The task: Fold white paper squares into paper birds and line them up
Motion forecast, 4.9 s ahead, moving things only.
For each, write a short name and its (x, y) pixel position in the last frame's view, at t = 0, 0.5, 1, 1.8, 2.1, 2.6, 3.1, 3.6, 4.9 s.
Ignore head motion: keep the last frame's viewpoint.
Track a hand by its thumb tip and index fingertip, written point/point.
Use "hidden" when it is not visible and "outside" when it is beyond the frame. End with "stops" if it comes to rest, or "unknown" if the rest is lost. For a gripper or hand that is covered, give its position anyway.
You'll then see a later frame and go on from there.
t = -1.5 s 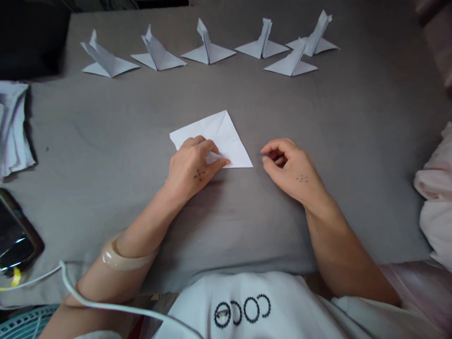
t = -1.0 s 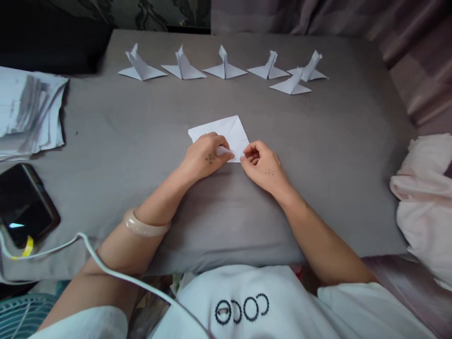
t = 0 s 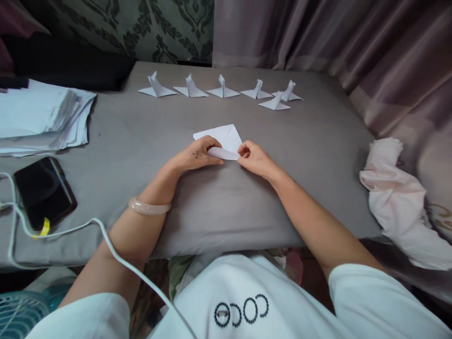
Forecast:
partly folded white paper square: (222, 141) (223, 143) (226, 143) (232, 141) (232, 141) (232, 140) (233, 142) stops
left hand: (224, 162)/(223, 152) (220, 144)/(215, 155) (211, 152)/(217, 151) (227, 157)/(229, 160) (226, 158)/(229, 161) (224, 158)/(230, 160) (232, 159)/(227, 162) (230, 163)/(224, 165) (237, 168)/(238, 159)
right hand: (241, 161)/(239, 155) (241, 164)/(235, 161) (243, 164)/(232, 163) (243, 164)/(236, 163) (240, 155)/(240, 164) (240, 156)/(244, 164) (240, 155)/(246, 163) (241, 156)/(246, 163) (255, 157)/(257, 162)

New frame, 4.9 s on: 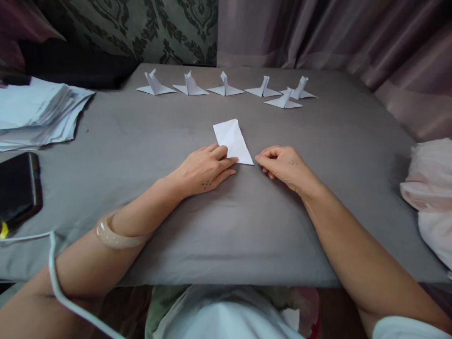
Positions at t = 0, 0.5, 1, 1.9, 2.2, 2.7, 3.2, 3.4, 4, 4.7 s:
partly folded white paper square: (232, 142) (229, 143) (231, 143) (224, 139) (224, 142) (235, 139) (221, 135) (219, 143) (217, 142) (220, 135)
left hand: (234, 172)/(236, 161) (226, 162)/(229, 159) (222, 162)/(231, 167) (207, 159)/(221, 164) (212, 164)/(229, 165) (219, 159)/(233, 158) (216, 150)/(224, 122) (218, 163)/(226, 162) (223, 157)/(217, 163) (228, 151)/(223, 157)
right hand: (256, 160)/(259, 166) (249, 163)/(243, 161) (259, 165)/(245, 166) (227, 159)/(236, 155) (235, 162)/(236, 153) (241, 153)/(245, 151) (248, 150)/(233, 150) (244, 156)/(234, 155) (247, 159)/(243, 162) (249, 156)/(246, 160)

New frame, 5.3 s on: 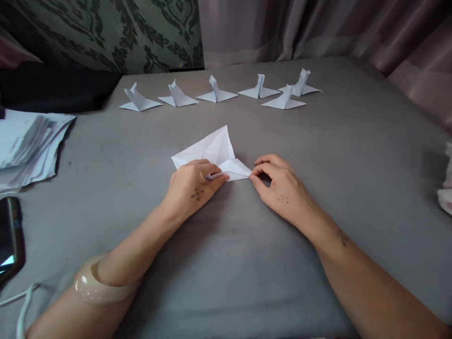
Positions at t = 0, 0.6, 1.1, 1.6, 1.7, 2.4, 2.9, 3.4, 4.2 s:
right hand: (255, 176)/(252, 179) (254, 176)/(252, 179) (266, 177)/(257, 174) (257, 176)/(253, 179) (255, 176)/(253, 178) (253, 173)/(254, 179) (258, 174)/(261, 175) (247, 175)/(244, 168) (233, 177)/(242, 169)

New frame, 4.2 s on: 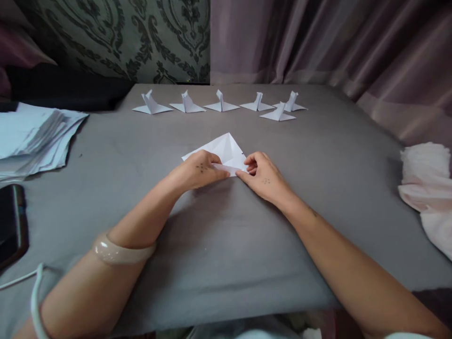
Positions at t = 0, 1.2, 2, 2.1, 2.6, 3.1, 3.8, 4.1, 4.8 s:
partly folded white paper square: (221, 156) (224, 155) (231, 153) stops
right hand: (238, 172)/(246, 165) (242, 172)/(241, 173) (237, 171)/(241, 172) (236, 171)/(241, 172) (235, 171)/(241, 171) (242, 171)/(243, 169) (259, 169)/(252, 163) (267, 168)/(259, 159) (258, 172)/(250, 174)

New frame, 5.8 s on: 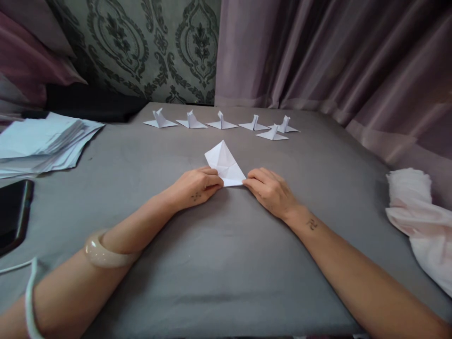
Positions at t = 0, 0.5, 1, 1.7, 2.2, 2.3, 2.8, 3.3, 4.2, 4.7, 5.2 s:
partly folded white paper square: (225, 165) (223, 164) (224, 163) (223, 165) (225, 173) (224, 174) (223, 171) stops
left hand: (221, 186)/(223, 190) (222, 185)/(231, 186) (221, 186)/(240, 185) (218, 176)/(227, 167) (220, 189)/(220, 193) (224, 194)/(220, 197) (222, 185)/(220, 187) (225, 183)/(220, 173) (226, 180)/(221, 175) (224, 186)/(221, 181) (228, 182)/(224, 185)
right hand: (252, 181)/(245, 187) (251, 183)/(243, 188) (258, 184)/(243, 184) (239, 180)/(241, 177) (251, 186)/(246, 189) (249, 192)/(247, 194) (249, 190)/(250, 196) (249, 193)/(251, 196) (251, 189)/(252, 194) stops

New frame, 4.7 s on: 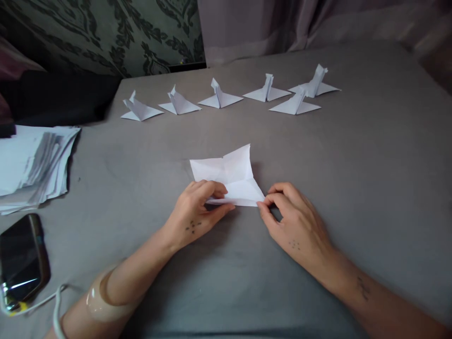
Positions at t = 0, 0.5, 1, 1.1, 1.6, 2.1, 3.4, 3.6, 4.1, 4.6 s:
partly folded white paper square: (228, 178) (227, 178) (230, 177) (230, 178) (231, 180) (227, 183) (229, 183) (231, 183) (231, 178) (239, 182)
left hand: (230, 205)/(225, 198) (234, 200)/(230, 199) (235, 195)/(228, 194) (236, 195)/(228, 194) (238, 199)/(229, 192) (234, 201)/(229, 191) (229, 210)/(223, 204) (229, 204)/(225, 204) (217, 196)/(202, 175) (236, 210)/(238, 210)
right hand: (266, 204)/(266, 209) (266, 205)/(265, 209) (264, 204)/(266, 209) (265, 204)/(268, 209) (281, 205)/(280, 196) (257, 213)/(245, 210) (257, 218)/(236, 207) (257, 219)/(235, 206) (258, 218)/(235, 205) (255, 214)/(236, 210)

